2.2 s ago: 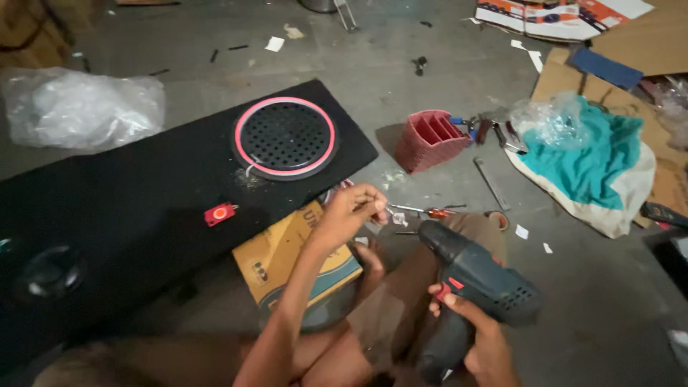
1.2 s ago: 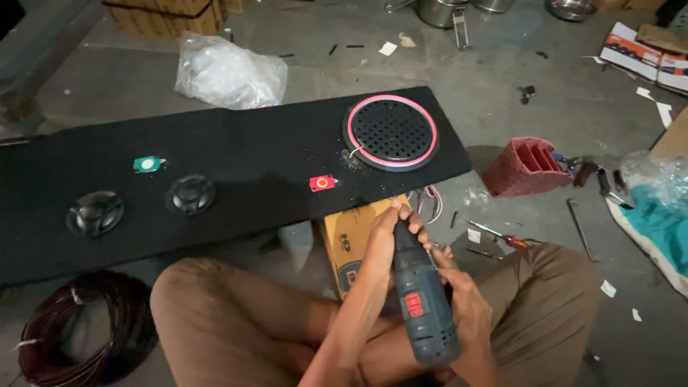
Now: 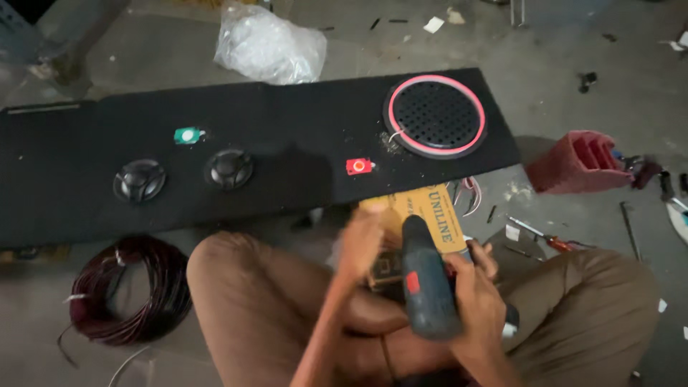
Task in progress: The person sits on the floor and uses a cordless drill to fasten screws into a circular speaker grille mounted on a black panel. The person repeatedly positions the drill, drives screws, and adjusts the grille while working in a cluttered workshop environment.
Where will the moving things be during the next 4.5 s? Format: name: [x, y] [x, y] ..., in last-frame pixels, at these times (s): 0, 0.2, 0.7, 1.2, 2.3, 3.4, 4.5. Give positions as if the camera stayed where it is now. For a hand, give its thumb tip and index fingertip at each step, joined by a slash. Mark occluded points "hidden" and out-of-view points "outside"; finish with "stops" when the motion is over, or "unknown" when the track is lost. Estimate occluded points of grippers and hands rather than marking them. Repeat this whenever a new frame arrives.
dark blue cordless drill: [428, 282] [431, 241] [420, 229] stops
pink plastic organizer basket: [575, 163] [575, 163] [577, 158] [588, 171] [570, 161] [576, 155] [576, 155]
left hand: [377, 209]/[384, 211] [328, 220]/[321, 217] [333, 217]/[326, 225] [331, 213]/[321, 225] [336, 215]/[328, 223] [397, 148]/[417, 125] [360, 111]/[375, 95]
right hand: [438, 288]/[451, 254] [435, 266]/[460, 218] [602, 143]/[605, 141] [629, 153]/[625, 164] [584, 188]/[594, 182] [481, 198]/[481, 198] [404, 169]/[404, 151]

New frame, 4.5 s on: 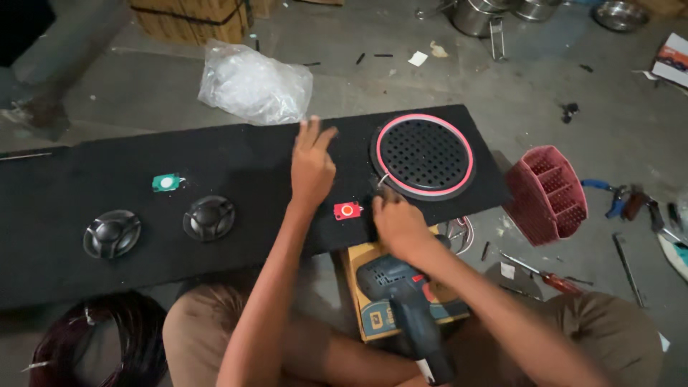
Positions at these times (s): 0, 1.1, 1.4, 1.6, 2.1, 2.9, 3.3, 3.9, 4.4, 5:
small black plastic clip: hidden [464, 213] [500, 224] [489, 223] [487, 222] [493, 219] hidden hidden hidden hidden
left hand: [335, 160]/[349, 145] [379, 179]/[378, 163] [353, 137]/[347, 116] [363, 180]/[373, 169] [368, 168]/[376, 152] [365, 185]/[355, 154] [374, 212]/[379, 194] [404, 236]/[408, 247] [398, 213]/[411, 231] [418, 237]/[427, 222]
right hand: [382, 219]/[381, 201] [465, 202]/[460, 209] [499, 213]/[498, 221] [492, 212]/[490, 221] [490, 216]/[483, 219] [494, 212]/[495, 214] [448, 265]/[456, 265] [422, 277]/[428, 274] stops

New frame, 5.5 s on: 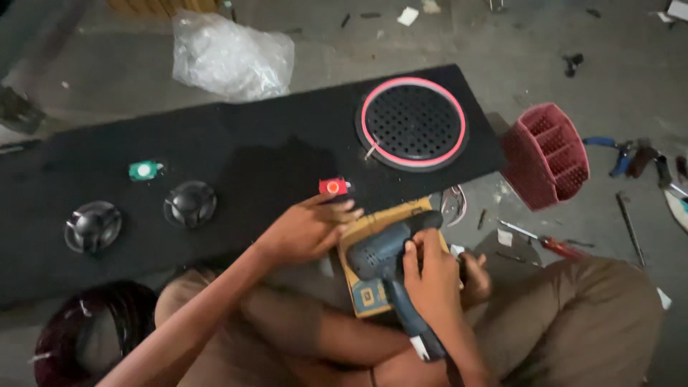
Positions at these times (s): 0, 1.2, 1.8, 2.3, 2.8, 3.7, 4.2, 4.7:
small black plastic clip: hidden [412, 242] [374, 202] [361, 171] [358, 154] [364, 160] stops
left hand: [352, 232]/[367, 216] [399, 241]/[405, 226] [355, 187]/[359, 198] [372, 168]/[366, 172] [369, 161]/[359, 146] [370, 167]/[360, 154] stops
right hand: [409, 245]/[417, 241] [414, 242]/[419, 238] [389, 192]/[379, 182] [395, 172]/[400, 150] [477, 208]/[480, 202] [470, 208]/[473, 204] [470, 206]/[473, 203] [464, 207]/[468, 203]

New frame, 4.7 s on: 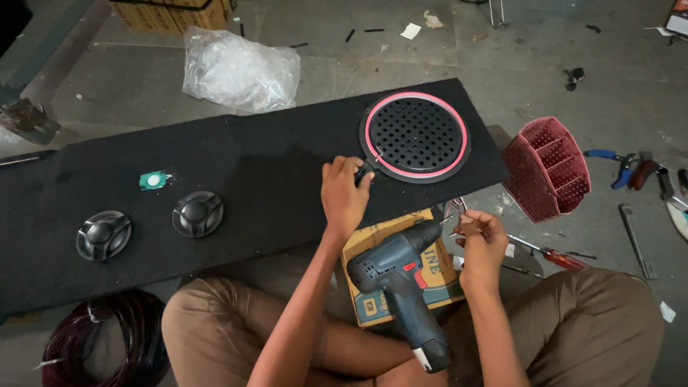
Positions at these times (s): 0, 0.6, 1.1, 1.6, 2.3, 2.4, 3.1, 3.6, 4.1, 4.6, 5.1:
left hand: [370, 177]/[361, 166] [358, 171]/[346, 163] [377, 175]/[359, 164] [361, 166]/[358, 152] [371, 171]/[364, 157] [374, 174]/[365, 159] [374, 180]/[368, 165] [378, 181]/[370, 170] [377, 180]/[370, 169] [370, 181]/[365, 169] [374, 182]/[367, 174]

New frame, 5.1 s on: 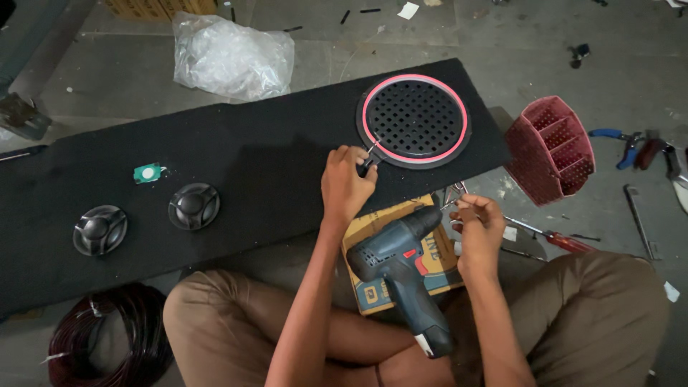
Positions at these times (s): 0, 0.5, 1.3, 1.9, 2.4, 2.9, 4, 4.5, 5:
dark blue cordless drill: [393, 256] [393, 256] [503, 263] [488, 262] [464, 225] [434, 184] [406, 116] [381, 99] [385, 101]
small screw: hidden hidden [401, 191] [402, 200] [388, 179] [367, 164] hidden hidden hidden
left hand: [372, 169]/[364, 160] [319, 160]/[325, 156] [387, 192]/[394, 186] [392, 182]/[387, 186] [386, 195]/[374, 185] [379, 176]/[362, 164] [367, 172]/[358, 165] stops
right hand: [462, 203]/[464, 200] [382, 297]/[427, 244] [471, 287]/[465, 269] [458, 287]/[457, 271] [438, 251]/[441, 234] [411, 212]/[415, 184] [402, 155]/[411, 151] [405, 143]/[419, 139] [409, 149]/[427, 144]

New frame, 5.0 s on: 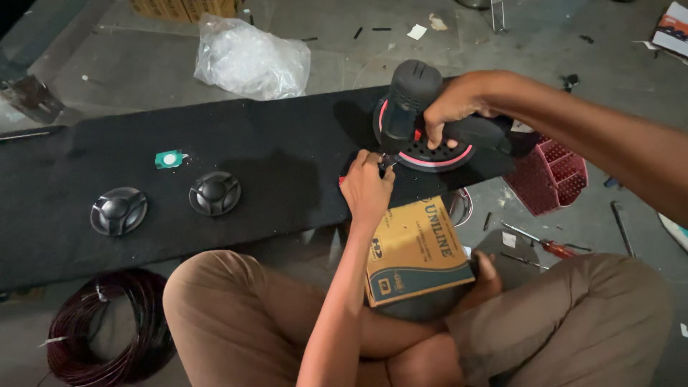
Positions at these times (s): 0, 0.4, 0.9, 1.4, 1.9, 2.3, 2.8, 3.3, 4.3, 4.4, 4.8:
dark blue cordless drill: [413, 105] [411, 105] [413, 103] [413, 104] [414, 108] [407, 95] [410, 100] [405, 99] [401, 103] [394, 104] [510, 110]
left hand: [388, 171]/[380, 162] [389, 169]/[380, 160] [388, 167]/[380, 159] [384, 168]/[380, 157] [390, 170]/[382, 155] [429, 59]/[420, 64] [423, 72]/[419, 75] [420, 72]/[414, 75] [412, 74]/[410, 77] [397, 72]/[402, 79] [369, 148]/[369, 150]
right hand: [433, 150]/[449, 146] [433, 147]/[447, 143] [433, 145]/[449, 141] [431, 147]/[443, 145] [438, 145]/[439, 141] [431, 143]/[440, 139] [431, 141]/[438, 138] [427, 147]/[436, 144] [425, 146]/[431, 143] [417, 144]/[424, 139] [483, 152]/[474, 124]

